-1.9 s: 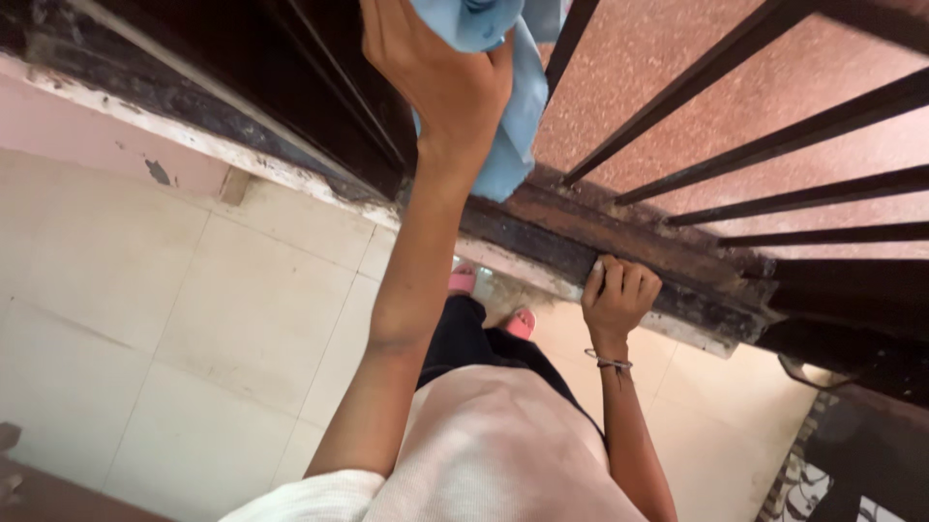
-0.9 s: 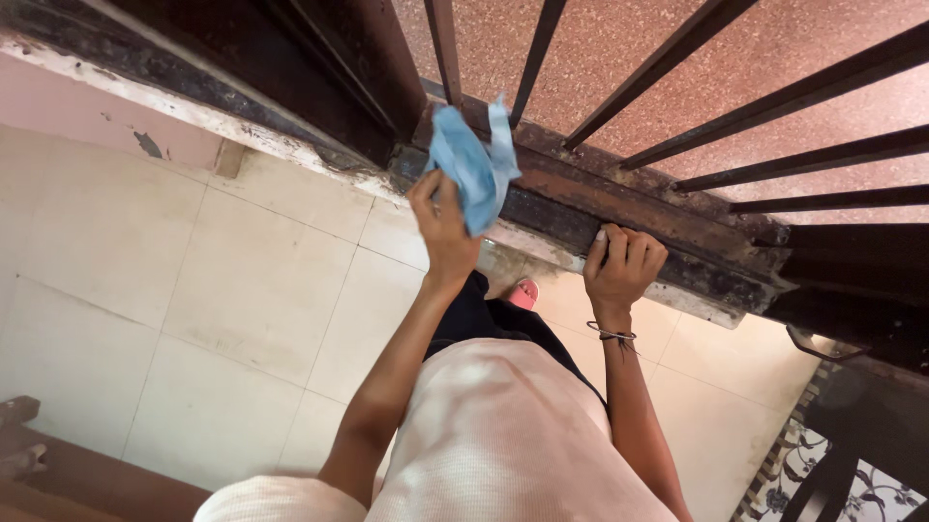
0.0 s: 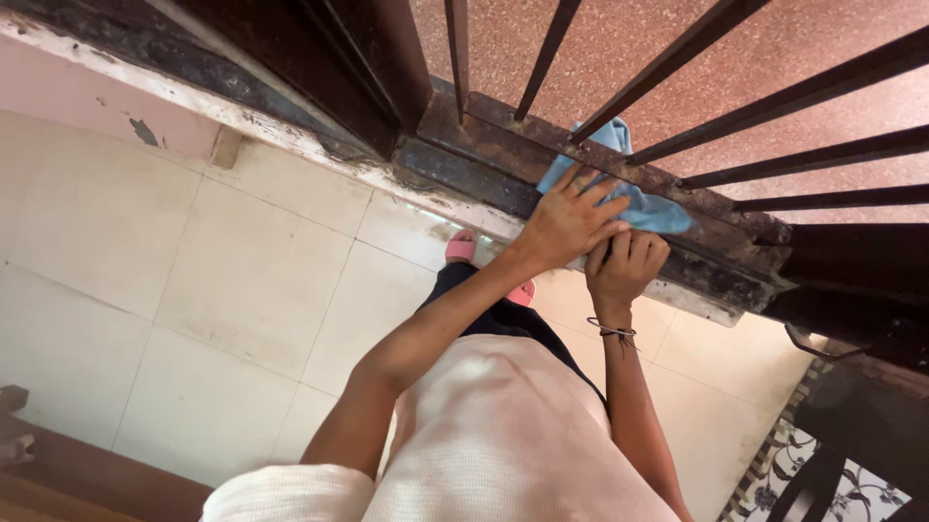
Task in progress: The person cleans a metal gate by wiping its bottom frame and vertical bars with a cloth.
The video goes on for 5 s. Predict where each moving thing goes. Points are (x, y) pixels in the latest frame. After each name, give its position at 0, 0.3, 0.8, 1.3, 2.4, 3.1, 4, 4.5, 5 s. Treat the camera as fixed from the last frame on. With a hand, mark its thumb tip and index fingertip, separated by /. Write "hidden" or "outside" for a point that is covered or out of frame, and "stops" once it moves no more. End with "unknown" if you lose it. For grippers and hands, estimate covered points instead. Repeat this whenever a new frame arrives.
light blue cloth: (627, 197) (493, 162) (510, 166) (703, 224) (749, 272) (724, 276) (419, 185) (450, 172) (445, 179)
left hand: (621, 229)/(619, 199) (517, 202)/(515, 174) (528, 190)/(537, 145) (702, 258)/(741, 226) (778, 288)/(839, 256) (710, 303)/(758, 286) (435, 220)/(440, 176) (474, 188)/(433, 129) (486, 208)/(452, 154)
right hand: (609, 233)/(616, 231) (606, 230)/(610, 226) (618, 232)/(620, 228) (677, 281)/(703, 275) (674, 320)/(704, 314) (700, 351)/(726, 344) (686, 303)/(677, 295) (680, 305)/(677, 299) (671, 300)/(670, 295)

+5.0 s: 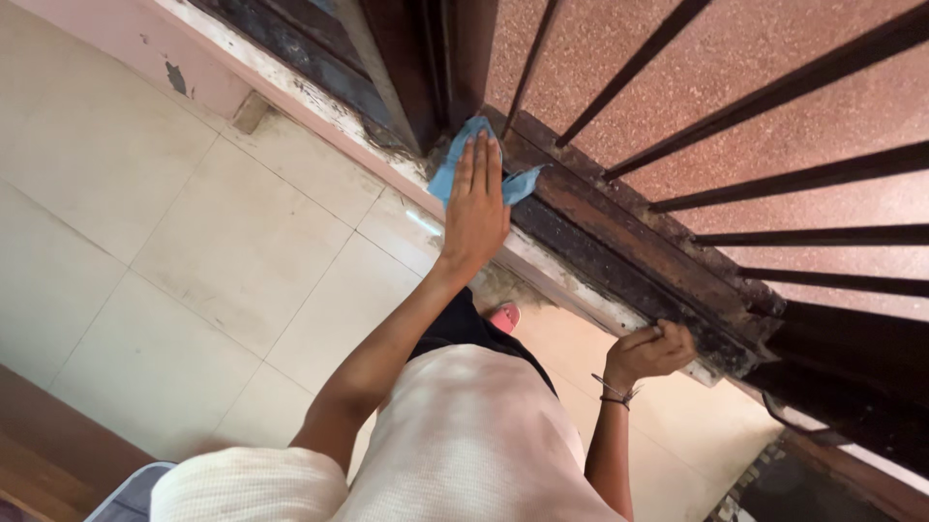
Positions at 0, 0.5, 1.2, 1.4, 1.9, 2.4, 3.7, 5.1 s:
light blue cloth: (476, 162) (522, 168) (619, 244) (630, 253) (512, 185) (629, 267) (693, 314) (454, 182)
left hand: (508, 200)/(490, 139) (546, 193)/(547, 143) (652, 291)/(691, 254) (659, 293)/(707, 268) (532, 204)/(542, 153) (659, 308)/(700, 274) (681, 355)/(731, 365) (459, 214)/(485, 187)
right hand: (661, 328)/(661, 323) (660, 327)/(663, 321) (657, 323)/(660, 317) (656, 321)/(659, 318) (652, 323)/(654, 316) (648, 325)/(651, 325) (717, 399)/(712, 400) (671, 356)/(664, 355)

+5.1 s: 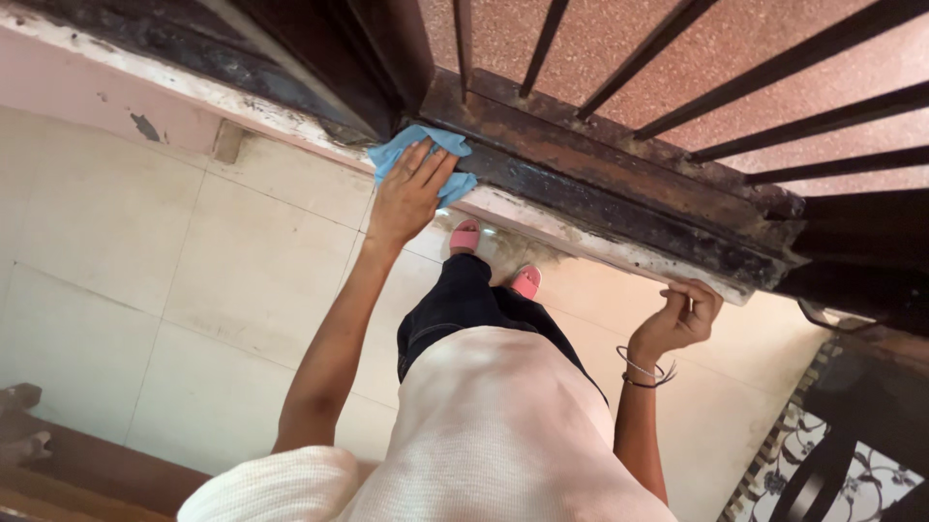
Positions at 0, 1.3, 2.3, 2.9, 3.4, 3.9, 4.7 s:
light blue cloth: (421, 157) (454, 139) (475, 153) (633, 221) (662, 222) (685, 235) (705, 245)
left hand: (435, 187)/(452, 154) (467, 138)/(471, 94) (528, 153)/(528, 113) (683, 246)/(719, 215) (707, 258)/(758, 233) (712, 285)/(760, 266) (745, 282)/(807, 273)
right hand: (678, 287)/(670, 286) (670, 287)/(664, 287) (672, 300)/(669, 299) (682, 329)/(678, 332) (687, 337)/(687, 339) (697, 342)/(696, 345) (701, 348)/(697, 352)

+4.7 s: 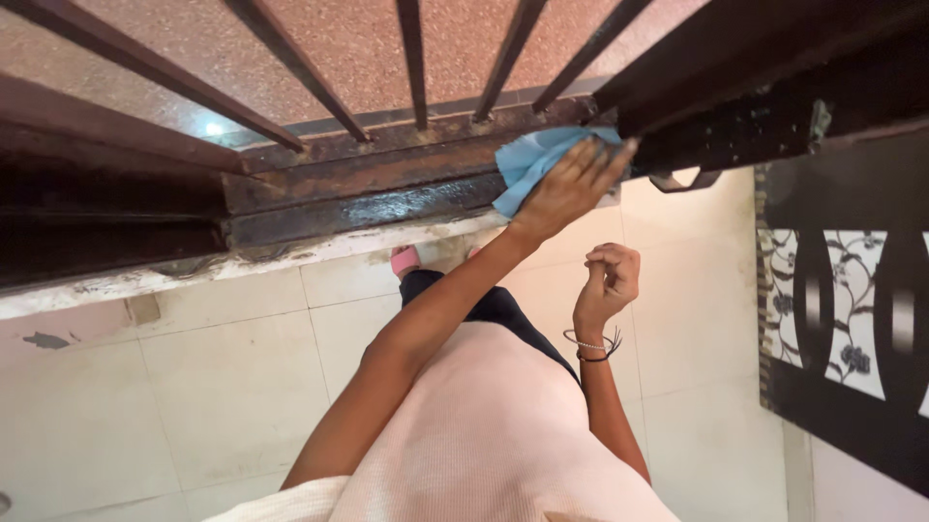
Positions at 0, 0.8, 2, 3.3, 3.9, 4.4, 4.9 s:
light blue cloth: (540, 162) (366, 220) (282, 151) hidden (223, 167) (241, 182) (270, 170)
left hand: (595, 172)/(625, 136) (427, 228)/(441, 193) (262, 141)/(207, 128) unknown
right hand: (596, 251)/(591, 256) (548, 226)/(544, 232) (539, 234)/(536, 241) (512, 212)/(507, 196) (476, 196)/(484, 172) stops

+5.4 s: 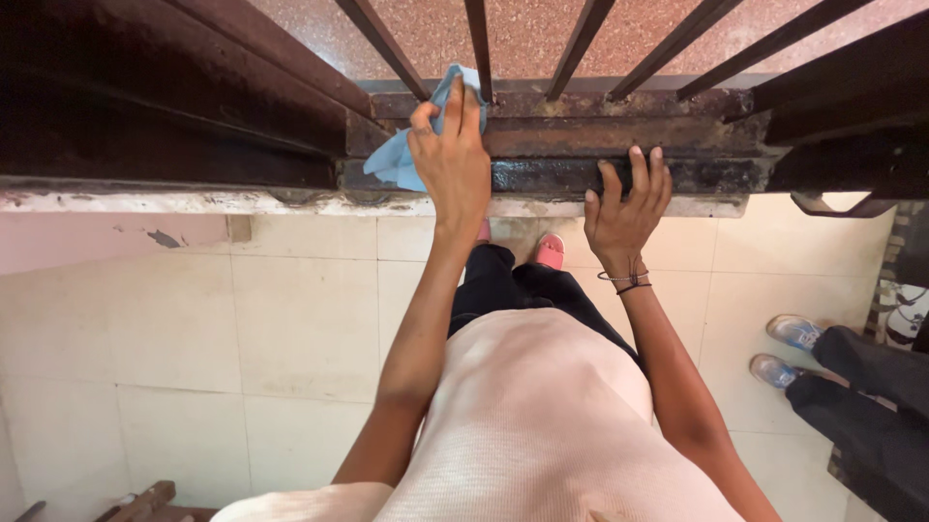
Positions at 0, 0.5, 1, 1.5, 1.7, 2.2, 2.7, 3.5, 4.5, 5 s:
light blue cloth: (421, 142) (419, 160) (444, 163) (471, 155) (476, 166) (488, 166) (506, 161) (507, 165) (547, 166) (580, 178)
left hand: (466, 134)/(470, 95) (456, 148)/(456, 113) (474, 165)/(477, 130) (526, 142)/(531, 104) (525, 159)/(534, 122) (528, 162)/(534, 126) (565, 156)/(574, 126) (561, 159)/(575, 125) (633, 163)/(643, 118) (665, 184)/(678, 136)
right hand: (592, 188)/(607, 164) (589, 190)/(603, 165) (588, 191)/(602, 165) (591, 191)/(606, 165) (590, 192)/(604, 166) (590, 195)/(603, 168) (589, 195)/(604, 168) (590, 196)/(605, 170) (598, 200)/(618, 180) (589, 206)/(623, 173)

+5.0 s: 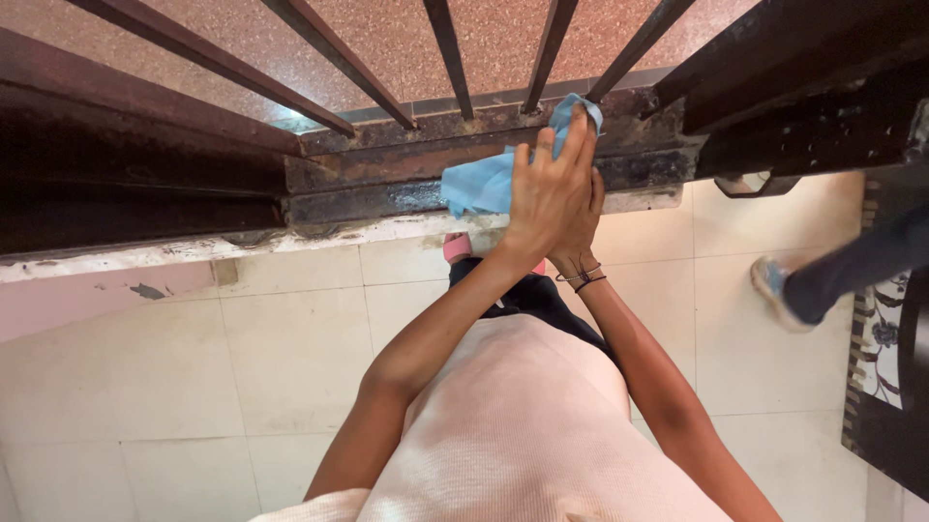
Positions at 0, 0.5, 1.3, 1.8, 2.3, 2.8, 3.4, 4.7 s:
light blue cloth: (501, 174) (508, 168) (507, 182) (656, 27) outside (607, 61) outside (529, 59)
left hand: (583, 169)/(584, 120) (589, 180)/(597, 123) (572, 169)/(591, 126) (476, 188)/(482, 159) (353, 189)/(354, 168) (349, 182)/(344, 160) (340, 170)/(338, 155) (341, 168)/(340, 152)
right hand: (529, 199)/(555, 164) (526, 201)/(559, 166) (574, 209)/(582, 176) (652, 37)/outside outside (699, 40)/(664, 6) outside (531, 40)/(564, 18)

